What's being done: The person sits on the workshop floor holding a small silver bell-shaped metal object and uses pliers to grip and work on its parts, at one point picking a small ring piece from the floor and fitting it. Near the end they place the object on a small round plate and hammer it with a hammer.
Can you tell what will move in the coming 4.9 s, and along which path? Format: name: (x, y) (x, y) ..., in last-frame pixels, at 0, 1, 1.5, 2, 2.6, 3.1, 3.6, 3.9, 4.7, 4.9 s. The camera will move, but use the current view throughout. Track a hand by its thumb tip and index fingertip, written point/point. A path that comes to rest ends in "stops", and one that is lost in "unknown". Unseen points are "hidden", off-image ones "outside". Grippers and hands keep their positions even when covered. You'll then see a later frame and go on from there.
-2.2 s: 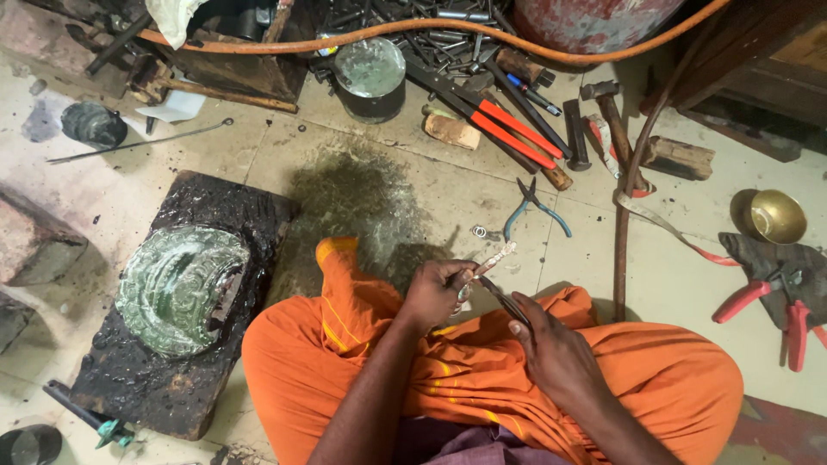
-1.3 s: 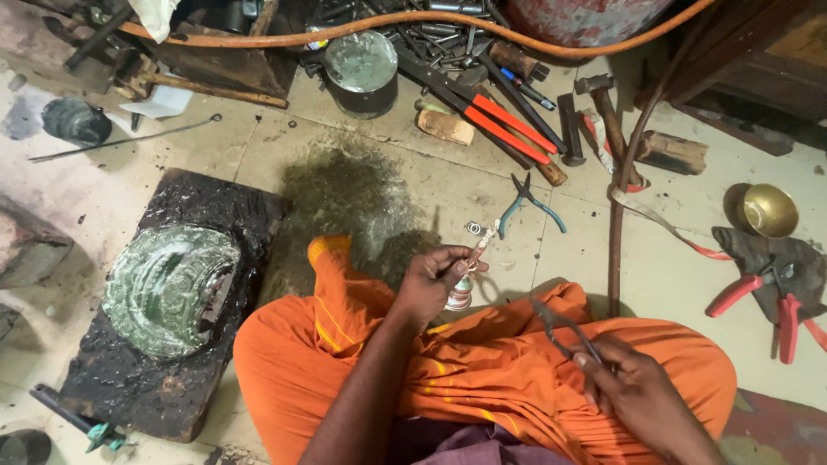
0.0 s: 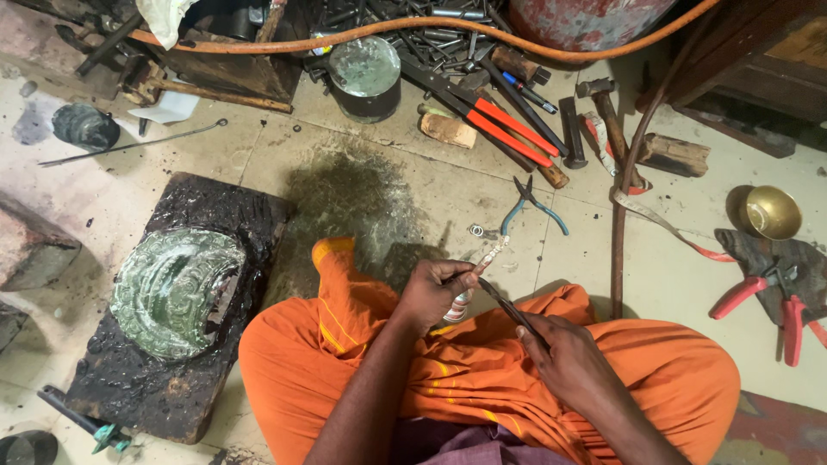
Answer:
small silver bell with handle: (473, 278) (474, 278) (464, 285) (465, 285) (467, 287) (469, 287) (468, 289) (467, 289) (485, 303) (485, 308)
black metal snips: (512, 311) (502, 301) (514, 304) (504, 306) (501, 308) (492, 305) (496, 308) (495, 308) (541, 399) (541, 399)
left hand: (475, 277)/(481, 278) (477, 278)/(482, 289) (468, 272)/(472, 281) (474, 275)/(475, 282) (475, 276)/(475, 288) (474, 276)/(475, 288) (473, 279)/(475, 289) (474, 279)/(474, 291) (490, 287)/(503, 274) (488, 297)/(493, 267)
right hand: (521, 332)/(522, 318) (525, 325)/(537, 322) (525, 323)/(516, 312) (521, 322)/(506, 314) (517, 324)/(509, 320) (502, 319)/(515, 312) (515, 316)/(527, 322) (519, 319)/(532, 324) (532, 298)/(525, 287) (515, 283)/(499, 263)

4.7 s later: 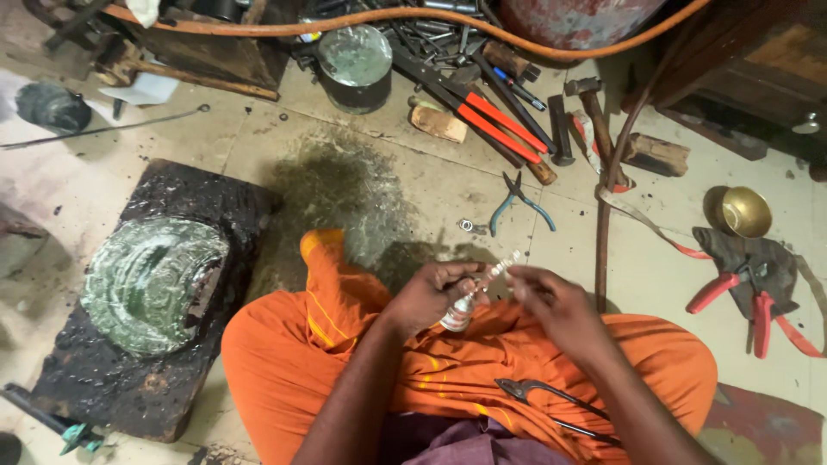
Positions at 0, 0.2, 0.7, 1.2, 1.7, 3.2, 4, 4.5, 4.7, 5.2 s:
small silver bell with handle: (473, 297) (473, 303) (472, 299) (480, 296) (473, 304) (454, 270) (452, 266) (450, 266) (446, 268) (442, 278)
blue-handled pliers: (517, 200) (517, 200) (517, 200) (517, 200) (517, 200) (523, 199) (474, 294) (476, 292) (469, 282) (473, 296)
left hand: (478, 282)/(491, 269) (477, 292)/(481, 262) (478, 282)/(476, 263) (470, 293)/(466, 278) (473, 295)/(466, 290) (457, 258)/(464, 247) (453, 252)/(457, 250) (449, 254)/(454, 247) (446, 255)/(453, 247) (430, 250)/(452, 251)
right hand: (520, 293)/(513, 282) (503, 278)/(487, 258) (478, 305)/(474, 286) (471, 304)/(473, 290) (480, 304)/(474, 292) (508, 221)/(520, 219) (486, 295)/(482, 306) (493, 286)/(485, 306) (496, 291)/(483, 314) (497, 298)/(481, 319)

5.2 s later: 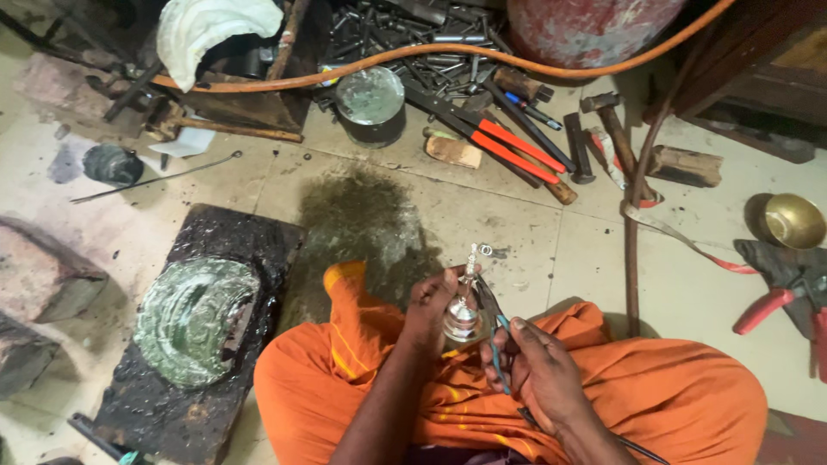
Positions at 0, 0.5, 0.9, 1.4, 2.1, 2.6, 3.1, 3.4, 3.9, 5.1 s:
small silver bell with handle: (464, 304) (467, 303) (471, 306) (474, 308) (471, 317) (467, 333) (470, 309) (472, 308) (478, 324) (469, 297)
blue-handled pliers: (495, 323) (497, 322) (501, 326) (508, 324) (510, 325) (512, 325) (518, 327) (519, 326) (527, 334) (534, 262)
left hand: (450, 277)/(473, 276) (469, 280)/(478, 297) (479, 287)/(483, 290) (482, 289)/(488, 290) (478, 288)/(490, 292) (471, 286)/(473, 307) (478, 288)/(484, 289) (478, 287)/(489, 292) (485, 300)/(494, 314) (451, 265)/(454, 264)
right hand: (520, 324)/(504, 345) (510, 324)/(501, 343) (510, 323)/(504, 345) (521, 319)/(516, 340) (523, 315)/(519, 340) (524, 318)/(523, 342) (538, 319)/(535, 346) (532, 324)/(528, 347) (548, 332)/(546, 357) (524, 274)/(537, 258)

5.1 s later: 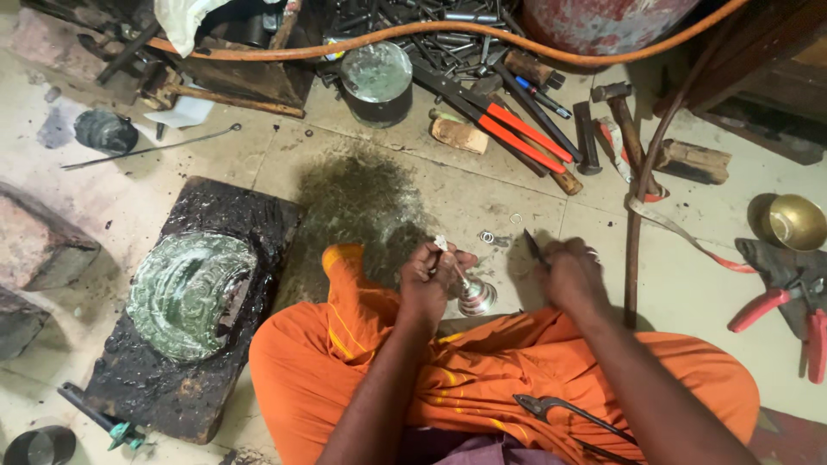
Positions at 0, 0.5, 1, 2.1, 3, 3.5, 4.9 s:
small silver bell with handle: (468, 284) (494, 272) (472, 268) (473, 266) (494, 280) (497, 292) (494, 297)
black metal snips: (558, 413) (558, 413) (558, 413) (580, 333) (545, 346) (541, 357) (537, 357)
blue-handled pliers: (536, 252) (535, 269) stops
left hand: (451, 251)/(454, 250) (481, 277)/(486, 264) (485, 279)/(485, 260) (486, 291)/(471, 265) (498, 298)/(492, 273) (496, 312)/(496, 288) (494, 298)/(497, 293)
right hand: (524, 264)/(537, 249) (480, 297)/(490, 252) (503, 318)/(522, 245) (573, 352)/(570, 341) (564, 346)/(547, 349) (555, 353)/(539, 357) (555, 355)/(540, 361)

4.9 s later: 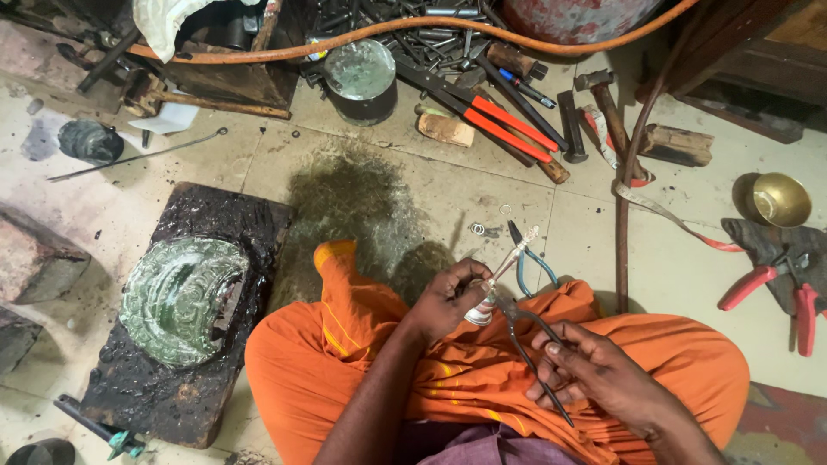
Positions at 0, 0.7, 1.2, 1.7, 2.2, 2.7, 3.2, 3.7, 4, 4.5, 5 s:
black metal snips: (529, 340) (532, 337) (529, 329) (526, 326) (531, 315) (544, 338) (530, 329) (529, 317) (522, 310) (554, 305) (543, 319)
left hand: (488, 289)/(491, 283) (492, 293)/(492, 285) (490, 293)/(489, 286) (486, 291)/(484, 289) (484, 283)/(485, 285) (482, 284)/(486, 280) (484, 287)/(485, 280) (486, 289)/(485, 280) (485, 295)/(487, 283) (481, 286)/(488, 275) (475, 276)/(483, 272)
right hand: (550, 341)/(535, 348) (547, 337)/(537, 345) (538, 340)/(531, 341) (529, 348)/(523, 330) (544, 336)/(547, 342) (551, 350)/(537, 341) (534, 333)/(521, 331) (535, 334)/(525, 333) (542, 326)/(540, 315) (563, 327)/(551, 319) (550, 328)/(537, 318)

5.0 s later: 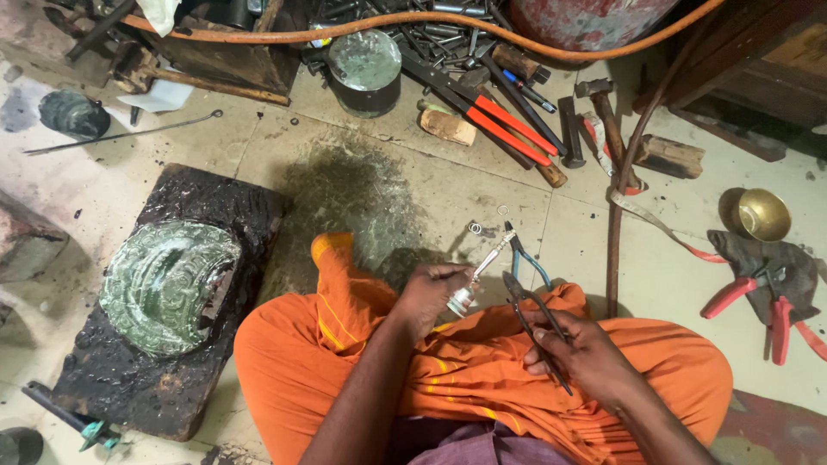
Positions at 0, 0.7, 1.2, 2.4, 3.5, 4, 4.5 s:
black metal snips: (535, 320) (525, 323) (515, 325) (512, 314) (513, 306) (524, 314) (522, 320)
right hand: (541, 330)/(527, 320) (527, 326)/(516, 321) (519, 330)/(508, 331) (523, 324)/(513, 338) (526, 323)/(536, 323) (536, 330)/(528, 329) (531, 330)/(521, 328)

